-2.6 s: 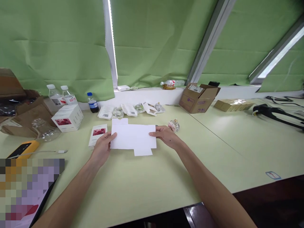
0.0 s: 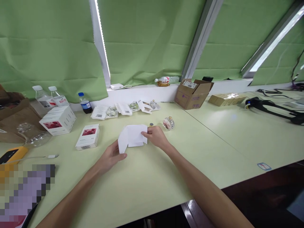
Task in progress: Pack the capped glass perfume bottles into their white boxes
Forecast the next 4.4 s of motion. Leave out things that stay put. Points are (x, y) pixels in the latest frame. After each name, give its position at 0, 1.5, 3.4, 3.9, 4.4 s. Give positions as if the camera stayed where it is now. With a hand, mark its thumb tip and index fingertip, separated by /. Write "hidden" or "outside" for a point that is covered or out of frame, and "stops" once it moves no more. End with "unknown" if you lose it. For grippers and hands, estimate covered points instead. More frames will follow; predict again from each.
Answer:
left hand: (128, 152)/(130, 142) (132, 155)/(130, 138) (127, 154)/(129, 140) (125, 146)/(125, 141) (125, 146)/(127, 137)
right hand: (144, 133)/(153, 137) (139, 137)/(144, 141) (139, 147)/(135, 138) (139, 145)/(136, 144) (138, 139)/(136, 122)

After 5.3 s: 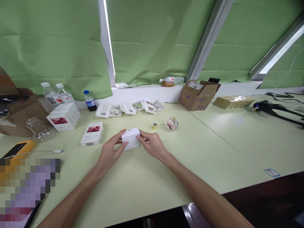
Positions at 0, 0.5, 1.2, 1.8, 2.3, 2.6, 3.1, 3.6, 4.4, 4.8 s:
white cardboard insert: (131, 139) (129, 138) (127, 139) (129, 137) (133, 132) (132, 125) stops
white perfume box with red picture: (92, 134) (92, 134) (92, 134) (92, 134) (92, 134) (92, 134) (95, 131) (110, 125) (128, 132) (126, 138)
left hand: (127, 144)/(125, 130) (126, 143)/(125, 130) (126, 144)/(122, 127) (125, 140)/(122, 130) (123, 142)/(125, 138) (110, 134)/(110, 130) (101, 138)/(90, 129) (104, 129)/(112, 124) (117, 135)/(125, 131) (123, 141)/(118, 127)
right hand: (139, 137)/(134, 132) (138, 139)/(135, 134) (138, 139)/(135, 141) (139, 136)/(137, 133) (145, 132)/(145, 127) (145, 131)/(144, 127) (143, 131)/(140, 129) (136, 139)/(133, 136) (133, 141)/(132, 135) (134, 139)/(133, 132)

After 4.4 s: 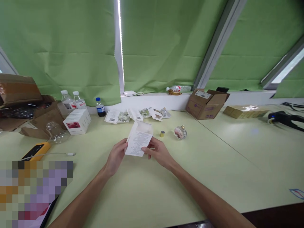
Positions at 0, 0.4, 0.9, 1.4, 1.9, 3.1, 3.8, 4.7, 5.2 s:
white cardboard insert: (146, 133) (146, 133) (146, 133) (146, 133) (146, 133) (146, 133) (146, 133) (147, 139) (145, 142)
white perfume box with red picture: (139, 139) (137, 145) (139, 148) (138, 147) (138, 147) (138, 148) (131, 142) (125, 139) (127, 139)
left hand: (128, 141)/(135, 138) (133, 148)/(129, 134) (134, 151)/(135, 141) (133, 147)/(129, 142) (134, 149)/(134, 139) (135, 149)/(133, 139) (127, 143)/(122, 129) (125, 143)/(121, 137) (127, 145)/(125, 138)
right hand: (143, 148)/(141, 142) (144, 147)/(143, 139) (149, 141)/(146, 141) (150, 141)/(145, 138) (150, 142)/(147, 139) (146, 145)/(143, 138) (156, 137)/(154, 133) (155, 143)/(151, 140) (153, 144)/(150, 135)

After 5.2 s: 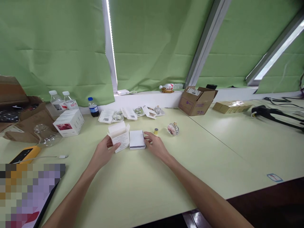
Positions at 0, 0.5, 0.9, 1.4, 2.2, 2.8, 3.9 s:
white cardboard insert: (137, 139) (138, 141) (137, 142) (137, 142) (137, 139) (138, 139) (148, 124)
white perfume box with red picture: (120, 137) (121, 138) (121, 138) (121, 139) (121, 140) (122, 139) (132, 142)
left hand: (120, 143)/(119, 137) (122, 144)/(120, 138) (121, 144)/(120, 137) (121, 143)/(120, 137) (121, 143)/(120, 137) (121, 144)/(121, 138) (128, 150)/(129, 139)
right hand: (146, 141)/(143, 133) (144, 139)/(145, 146) (144, 141)/(143, 142) (143, 142)/(143, 145) (144, 141)/(142, 138) (144, 143)/(142, 137) (154, 130)/(153, 125)

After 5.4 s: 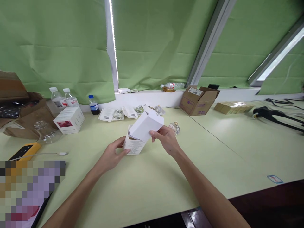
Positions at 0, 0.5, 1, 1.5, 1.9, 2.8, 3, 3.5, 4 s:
white cardboard insert: (146, 125) (146, 125) (144, 129) (143, 131) (141, 133) (139, 134) (138, 135) (138, 135) (135, 136)
right hand: (152, 132)/(149, 129) (151, 133)/(148, 132) (149, 135)/(145, 131) (147, 136)/(144, 131) (147, 136)/(144, 129) (148, 135)/(146, 137) (148, 136)/(146, 139) (147, 137)/(144, 135) (145, 139)/(141, 138)

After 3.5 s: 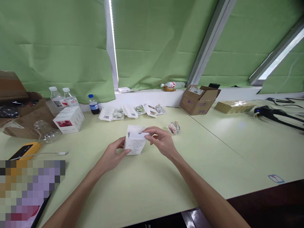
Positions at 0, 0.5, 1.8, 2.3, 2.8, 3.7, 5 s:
white cardboard insert: (138, 135) (135, 135) (131, 138) (131, 138) (131, 139) (130, 135) hidden
white perfume box with red picture: (134, 144) (134, 144) (131, 144) (131, 145) (131, 146) (130, 143) (115, 137)
left hand: (130, 149)/(133, 138) (130, 148)/(132, 138) (123, 145)/(127, 138) (122, 144)/(125, 138) (124, 142)/(124, 131) (128, 146)/(128, 139) (124, 148)/(119, 143)
right hand: (147, 136)/(144, 134) (145, 138)/(141, 137) (143, 142)/(138, 137) (143, 140)/(138, 134) (142, 142)/(138, 131) (139, 143)/(137, 138) (148, 136)/(145, 132)

